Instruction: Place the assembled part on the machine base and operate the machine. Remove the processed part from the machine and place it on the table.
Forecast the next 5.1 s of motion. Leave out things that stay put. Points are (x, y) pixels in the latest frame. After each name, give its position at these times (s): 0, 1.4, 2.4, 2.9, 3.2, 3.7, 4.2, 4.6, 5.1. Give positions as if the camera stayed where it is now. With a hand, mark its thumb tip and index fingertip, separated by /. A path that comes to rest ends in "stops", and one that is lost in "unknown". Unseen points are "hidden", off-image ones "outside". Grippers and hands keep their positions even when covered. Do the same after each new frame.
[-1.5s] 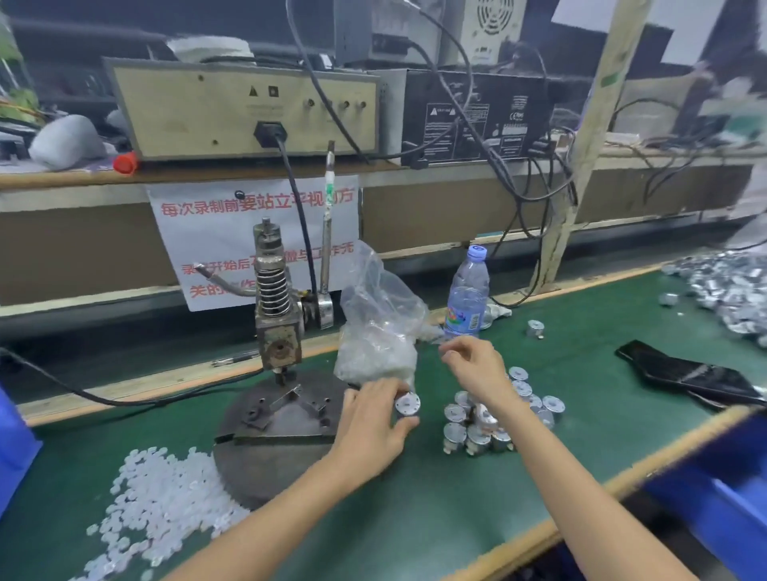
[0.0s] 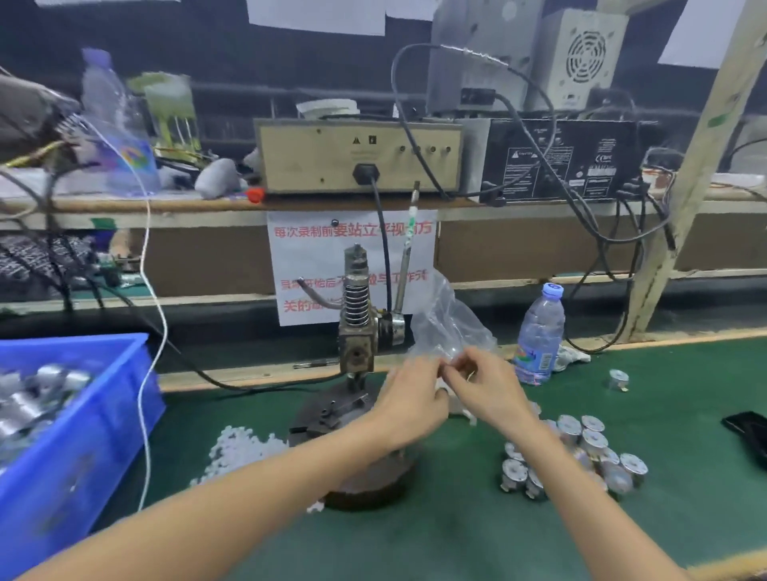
small silver motor: hidden hidden outside (217, 401) (242, 502) (256, 505) (251, 510) (242, 514) (241, 510)
left hand: (437, 386)/(452, 365) outside outside (200, 402)/(202, 410) (244, 540)/(214, 535) (247, 523)/(242, 526) (234, 521)/(240, 520) (236, 524)/(237, 515) (214, 542)/(234, 485)
right hand: (440, 369)/(449, 376) outside outside (197, 413)/(204, 397) (232, 518)/(240, 491) (252, 514)/(251, 499) (248, 514)/(250, 501) (241, 519)/(239, 505) (238, 518)/(234, 507)

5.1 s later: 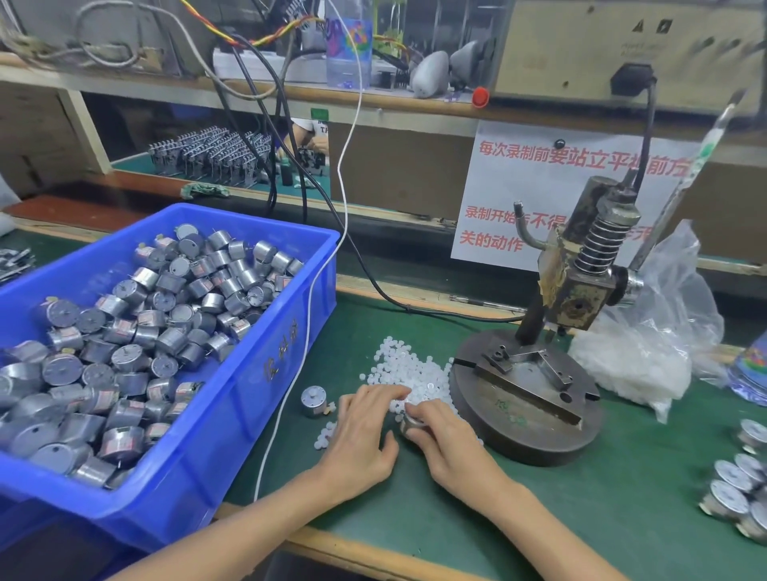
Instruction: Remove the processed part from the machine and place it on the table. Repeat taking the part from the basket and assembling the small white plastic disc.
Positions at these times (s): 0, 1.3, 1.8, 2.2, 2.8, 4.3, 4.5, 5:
press lever handle: (687, 180) (739, 198) outside (679, 186) stops
small silver motor: (412, 417) (542, 361) (544, 360) (601, 391) outside hidden hidden hidden
left hand: (388, 435)/(409, 393) (545, 367)/(533, 338) (545, 368)/(533, 338) (597, 408)/(585, 383) (754, 434)/(740, 417) (213, 268)/(219, 249) (178, 337)/(189, 329) (197, 347)/(197, 353)
right hand: (410, 423)/(404, 412) (748, 124)/(721, 137) (765, 200)/(758, 191) (677, 316)/(671, 293) outside (227, 266)/(224, 252) (201, 330)/(202, 328) (213, 340)/(212, 335)

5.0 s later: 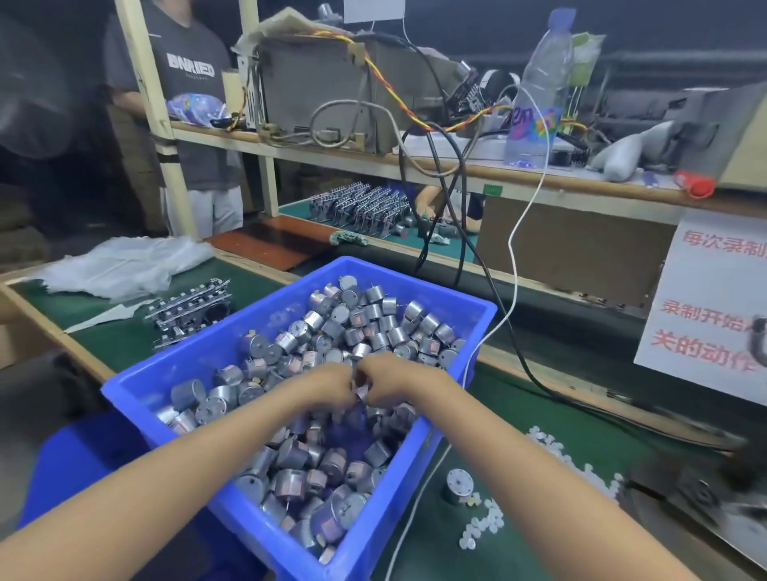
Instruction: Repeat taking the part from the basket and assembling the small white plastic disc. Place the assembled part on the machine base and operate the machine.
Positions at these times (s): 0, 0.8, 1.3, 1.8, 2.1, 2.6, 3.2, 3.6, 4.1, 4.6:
small silver motor: hidden (584, 414) (596, 540) (592, 550) (597, 555) (585, 555) (589, 551) (584, 557) stops
left hand: (353, 399)/(351, 403) (578, 395)/(569, 400) (566, 529)/(557, 524) (583, 573)/(572, 560) outside/(577, 552) outside/(565, 558) outside/(568, 551) (577, 577)/(566, 562) (571, 568)/(568, 539) (568, 563)/(567, 534)
right hand: (369, 395)/(366, 389) (561, 415)/(552, 388) (587, 542)/(589, 518) (597, 552)/(588, 528) (598, 556)/(596, 545) (589, 561)/(585, 544) (596, 553)/(588, 540) (587, 559)/(580, 543) (589, 558)/(580, 540) (582, 559)/(568, 536)

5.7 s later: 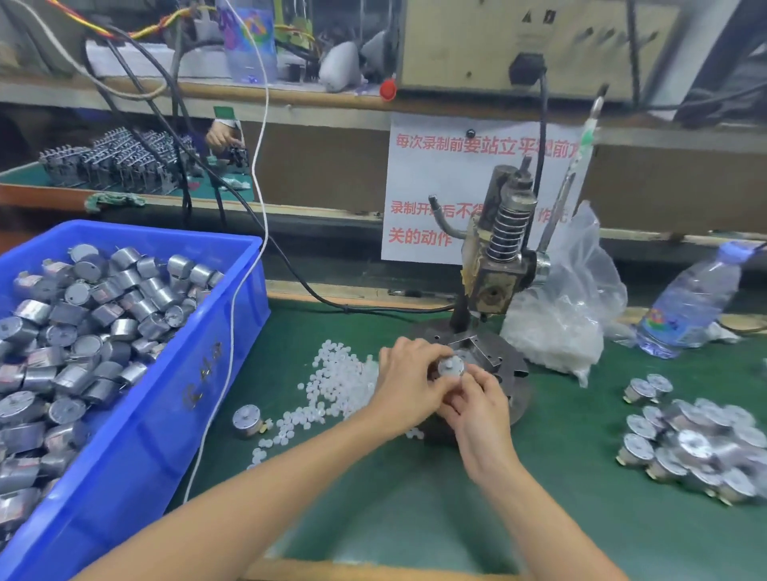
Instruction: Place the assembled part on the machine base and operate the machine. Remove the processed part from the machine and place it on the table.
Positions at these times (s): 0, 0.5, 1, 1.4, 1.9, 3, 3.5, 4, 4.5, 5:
press lever handle: (572, 174) (572, 174) (639, 224) (612, 185) (586, 167) stops
small silver motor: (451, 368) (468, 348) (468, 349) (467, 348) (493, 363) hidden hidden hidden hidden hidden
left hand: (458, 367)/(456, 346) (471, 348)/(464, 331) (474, 345)/(464, 330) (475, 349)/(464, 326) (496, 369)/(486, 355) (710, 408)/(690, 377) (656, 314)/(662, 281) (326, 236)/(331, 205) (94, 347)/(87, 321) (83, 383)/(102, 359)
right hand: (459, 375)/(459, 360) (578, 253)/(580, 226) (619, 201)/(604, 233) (579, 225)/(594, 200) (479, 361)/(486, 357) (713, 383)/(716, 381) (639, 297)/(630, 294) (320, 211)/(320, 210) (110, 342)/(126, 329) (164, 394)/(157, 374)

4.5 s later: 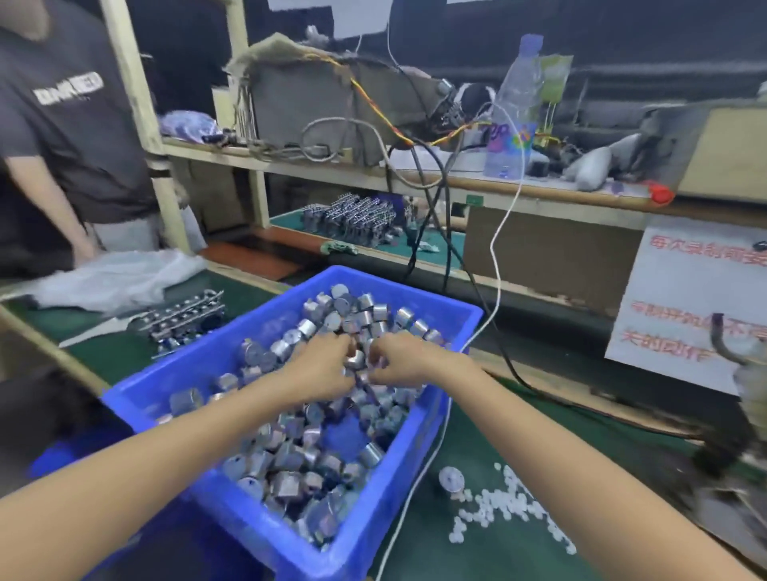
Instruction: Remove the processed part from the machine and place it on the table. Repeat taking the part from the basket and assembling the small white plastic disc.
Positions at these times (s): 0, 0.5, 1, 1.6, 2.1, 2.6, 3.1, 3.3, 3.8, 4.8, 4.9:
small silver motor: hidden hidden hidden (588, 470) (591, 544) (588, 553) (571, 552) (569, 550) (567, 553) (566, 553) (580, 553)
left hand: (354, 373)/(349, 350) (326, 396)/(338, 380) (367, 371)/(373, 351) (519, 480)/(518, 459) (549, 510)/(547, 513) (543, 552)/(562, 555) (546, 559)/(554, 547) (546, 558)/(554, 546) (558, 555)/(556, 540) (546, 570)/(562, 529) outside/(589, 536)
right hand: (368, 373)/(373, 364) (384, 429)/(387, 410) (375, 373)/(378, 365) (568, 478)/(574, 459) (574, 549)/(569, 520) (583, 549)/(581, 539) (572, 552)/(575, 554) (572, 555)/(578, 558) (572, 552)/(576, 556) (564, 567)/(565, 568) (586, 554)/(585, 548)

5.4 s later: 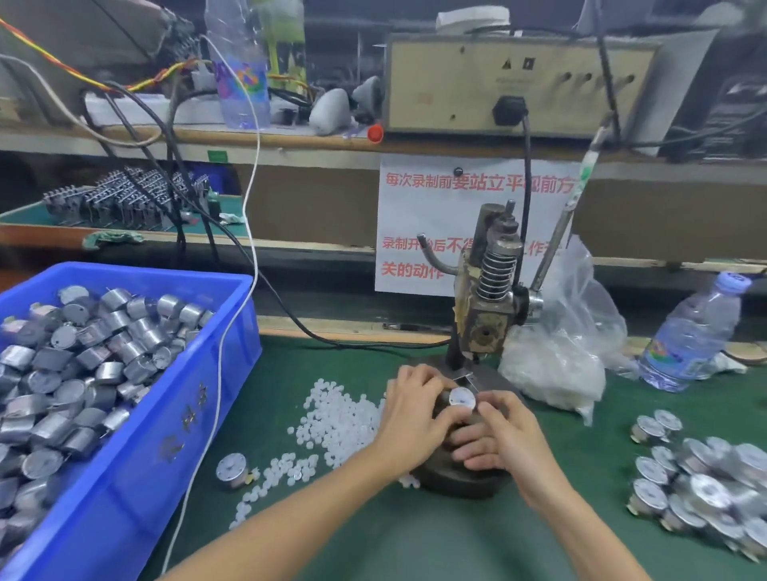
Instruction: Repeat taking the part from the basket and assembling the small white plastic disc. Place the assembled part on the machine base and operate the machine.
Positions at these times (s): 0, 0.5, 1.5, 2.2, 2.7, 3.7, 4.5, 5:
small silver motor: (461, 400) (465, 387) (461, 390) (678, 428) (690, 429) hidden hidden hidden
left hand: (469, 400)/(459, 382) (477, 391)/(467, 368) (478, 398)/(465, 366) (687, 435)/(678, 408) (666, 425)/(693, 395) (241, 287)/(256, 253) (90, 430)/(107, 408) (73, 361)/(97, 330)
right hand: (479, 402)/(472, 400) (610, 217)/(608, 189) (562, 293)/(562, 262) (706, 418)/(695, 428) (737, 421)/(727, 427) (255, 273)/(264, 259) (126, 450)/(116, 428) (82, 358)/(81, 337)

